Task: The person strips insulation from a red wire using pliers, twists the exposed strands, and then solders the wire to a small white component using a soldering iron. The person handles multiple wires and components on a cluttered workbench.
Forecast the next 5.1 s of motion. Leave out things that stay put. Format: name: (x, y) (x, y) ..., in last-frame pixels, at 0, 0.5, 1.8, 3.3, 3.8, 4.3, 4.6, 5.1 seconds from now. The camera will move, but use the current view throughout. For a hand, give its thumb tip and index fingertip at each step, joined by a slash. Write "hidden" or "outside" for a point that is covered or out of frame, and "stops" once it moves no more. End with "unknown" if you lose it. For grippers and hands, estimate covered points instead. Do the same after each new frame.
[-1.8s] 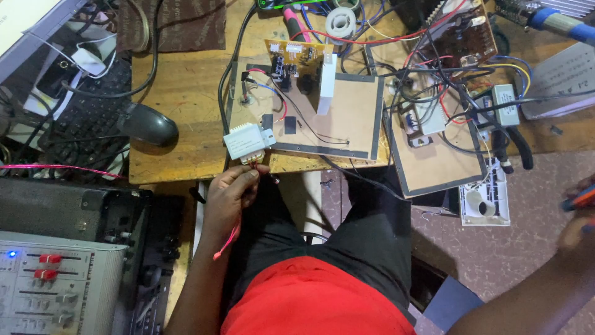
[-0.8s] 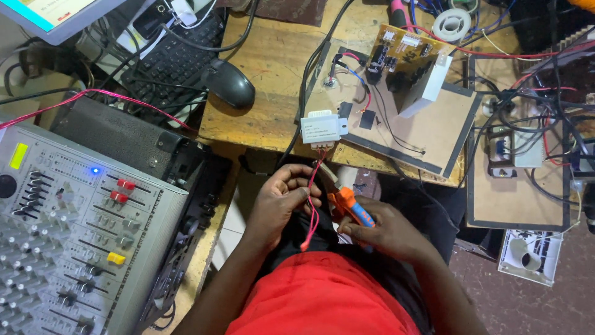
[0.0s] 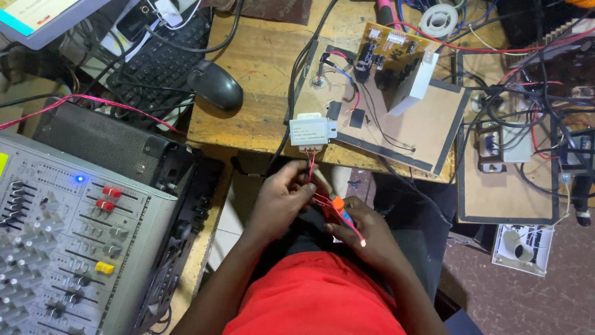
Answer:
red wire pair with connector: (323, 199) (310, 223) (296, 218) (311, 219) (312, 220) (319, 213) (314, 215) (315, 217)
orange and blue pliers: (337, 204) (343, 198) outside hidden outside outside outside hidden
black needle-nose pliers: (583, 191) (583, 191) (583, 191) (342, 196) (330, 193) outside (571, 225) (356, 199)
left hand: (314, 185)/(315, 171) (324, 202)/(329, 184) (313, 167)/(323, 171) (310, 179)/(305, 168) (307, 176)/(305, 170) (313, 178)/(315, 173) (314, 177)/(318, 172) (309, 178)/(314, 167)
right hand: (327, 229)/(333, 224) (330, 225)/(333, 223) outside (341, 209)/(340, 211) (334, 213)/(327, 205) (569, 241)/(563, 243) (528, 230)/(542, 200) (347, 213)/(355, 230)

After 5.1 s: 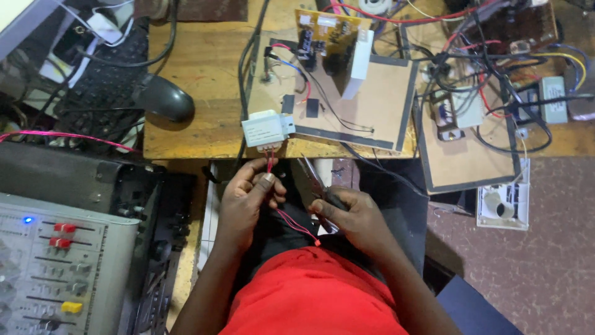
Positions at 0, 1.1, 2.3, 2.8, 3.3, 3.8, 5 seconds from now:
white transformer with yellow-taped coil: (265, 130) (265, 130) (265, 130) (265, 130) (265, 130) (265, 130) (255, 158)
red wire pair with connector: (284, 215) (262, 230) (272, 221) (261, 219) (247, 218) (245, 220) (261, 199)
black needle-nose pliers: (324, 189) (286, 166) (281, 165) (276, 168) (274, 166) (265, 166) (338, 200)
left hand: (271, 177)/(275, 165) (265, 173)/(269, 167) (267, 168)/(271, 170) (261, 167)/(265, 170) (253, 168)/(258, 171) (254, 171)/(254, 175) (238, 177)/(249, 134)
right hand: (312, 205)/(323, 221) (293, 181)/(302, 182) (287, 179)/(294, 175) (276, 185)/(287, 180) (269, 184)/(279, 192) (268, 182)/(275, 176) (334, 217)/(331, 220)

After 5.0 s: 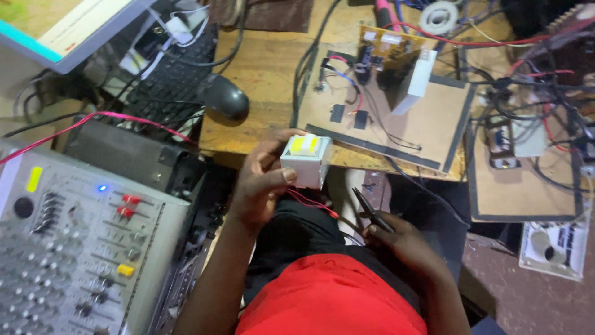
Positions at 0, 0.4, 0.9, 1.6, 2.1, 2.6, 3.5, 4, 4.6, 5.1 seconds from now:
white transformer with yellow-taped coil: (306, 160) (353, 218) (357, 147) (280, 15) stops
red wire pair with connector: (307, 199) (316, 277) (379, 238) (272, 81) (295, 179) (343, 188) (379, 204) (373, 200) (368, 193) (354, 247)
black needle-nose pliers: (372, 213) (374, 207) (377, 200) (380, 201) (417, 177) (437, 149) (412, 183) (418, 177) (386, 191) (366, 196)
left hand: (290, 176)/(302, 137) (302, 197)/(335, 207) (326, 129)/(355, 133) outside (298, 184)/(313, 144) (351, 199)/(360, 196) (378, 209)/(377, 206) (371, 198)/(372, 194) (373, 195)/(370, 190) (369, 207)/(368, 200)
right hand: (367, 229)/(364, 231) (365, 224)/(360, 221) (371, 220)/(368, 226) (371, 216)/(366, 215) (419, 196)/(410, 169) (431, 164)/(449, 126) (385, 198)/(388, 188) (387, 193)/(394, 183) (377, 210)/(384, 206) (377, 221)/(373, 198)

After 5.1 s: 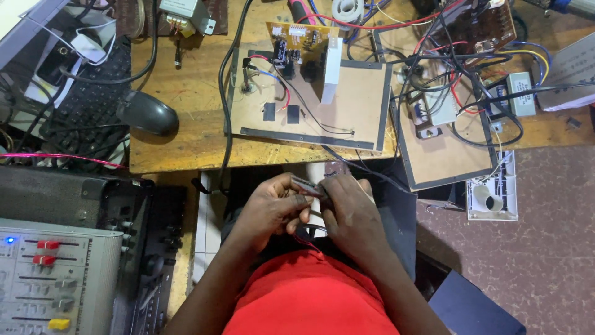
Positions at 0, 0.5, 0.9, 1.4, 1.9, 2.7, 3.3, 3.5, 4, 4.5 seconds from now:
red wire pair with connector: (307, 241) (320, 264) (333, 278) (321, 245) (315, 209) (320, 213) (311, 262) (334, 278) (328, 229) (322, 220)
black needle-nose pliers: (311, 189) (312, 204) (352, 184) (359, 190) (348, 190) (325, 194) (320, 218) (351, 195) (356, 202) (325, 202)
left hand: (313, 200)/(312, 193) (303, 211)/(310, 208) (319, 215)/(311, 234) (315, 204)/(320, 196) (311, 200)/(315, 187) (315, 199)/(313, 191) (312, 233)/(318, 232) (322, 242)/(312, 252) (319, 217)/(322, 206) (317, 212)/(324, 200)
right hand: (326, 211)/(318, 189) (314, 218)/(299, 201) (331, 180)/(335, 171) (329, 202)/(326, 192) (336, 207)/(332, 185) (325, 209)/(319, 177) (309, 231)/(305, 221) (321, 211)/(317, 209) (321, 211)/(321, 204) (333, 221)/(318, 189)

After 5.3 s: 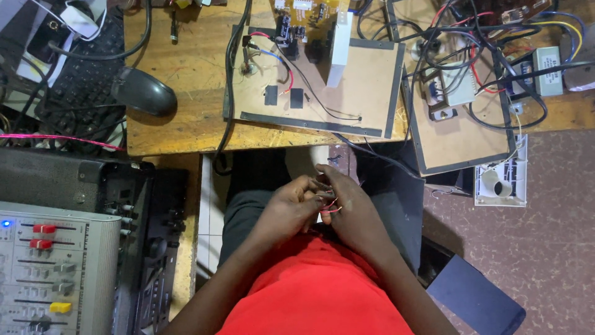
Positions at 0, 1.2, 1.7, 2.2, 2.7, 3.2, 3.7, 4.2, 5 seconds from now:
red wire pair with connector: (329, 209) (311, 191) (240, 195) (269, 207) (297, 175) (285, 187) (285, 164) (233, 155) (258, 195)
black needle-nose pliers: (326, 190) (360, 184) (274, 154) (185, 58) (198, 75) stops
grey transformer with blue, yellow and red leads: (547, 72) (547, 72) (547, 72) (547, 72) (547, 72) outside (433, 180) (264, 117) (262, 98)
left hand: (325, 202)/(329, 193) (317, 200)/(319, 185) (242, 211)/(263, 202) (268, 220)/(280, 218) (294, 186)/(302, 186) (283, 197)/(290, 197) (286, 172)/(296, 165) (233, 153)/(235, 141) (258, 142)/(261, 138)
right hand: (318, 210)/(318, 166) (346, 197)/(346, 174) (263, 180)/(248, 140) (207, 99)/(195, 83) (577, 103)/(590, 82) (576, 107)/outside (446, 195)/(464, 163) (255, 133)/(262, 87) (278, 158)/(270, 133)

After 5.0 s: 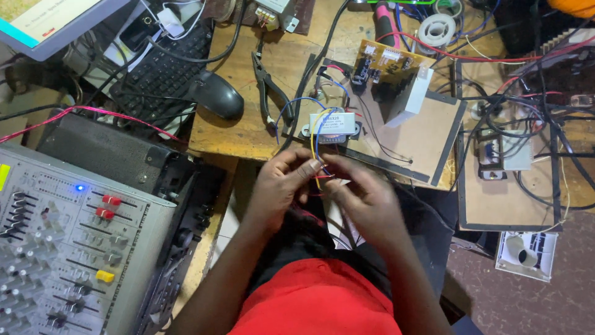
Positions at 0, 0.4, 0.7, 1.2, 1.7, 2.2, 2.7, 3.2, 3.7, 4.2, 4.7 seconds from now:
red wire pair with connector: (305, 210) (294, 206) (290, 208) (294, 213) (299, 219) (306, 223) (324, 204) (329, 201) (331, 211) stops
grey transformer with blue, yellow and red leads: (333, 126) (333, 126) (333, 126) (313, 122) (339, 114) stops
left hand: (316, 163)/(319, 159) (306, 160)/(309, 154) (302, 158)/(306, 154) (282, 151)/(287, 146) (316, 181)/(318, 177) (320, 185)/(323, 180) (328, 185)/(332, 179) (327, 184)/(341, 177) (332, 197)/(334, 181) (326, 184)/(330, 181) (328, 189)/(329, 187)
right hand: (333, 181)/(332, 157) (350, 171)/(342, 163) (343, 184)/(349, 159) (307, 144)/(315, 104) (355, 153)/(337, 126) (353, 169)/(352, 161) (343, 195)/(346, 183) (350, 198)/(349, 191) (342, 195)/(341, 183) (336, 199)/(334, 197) (334, 195)/(336, 188)

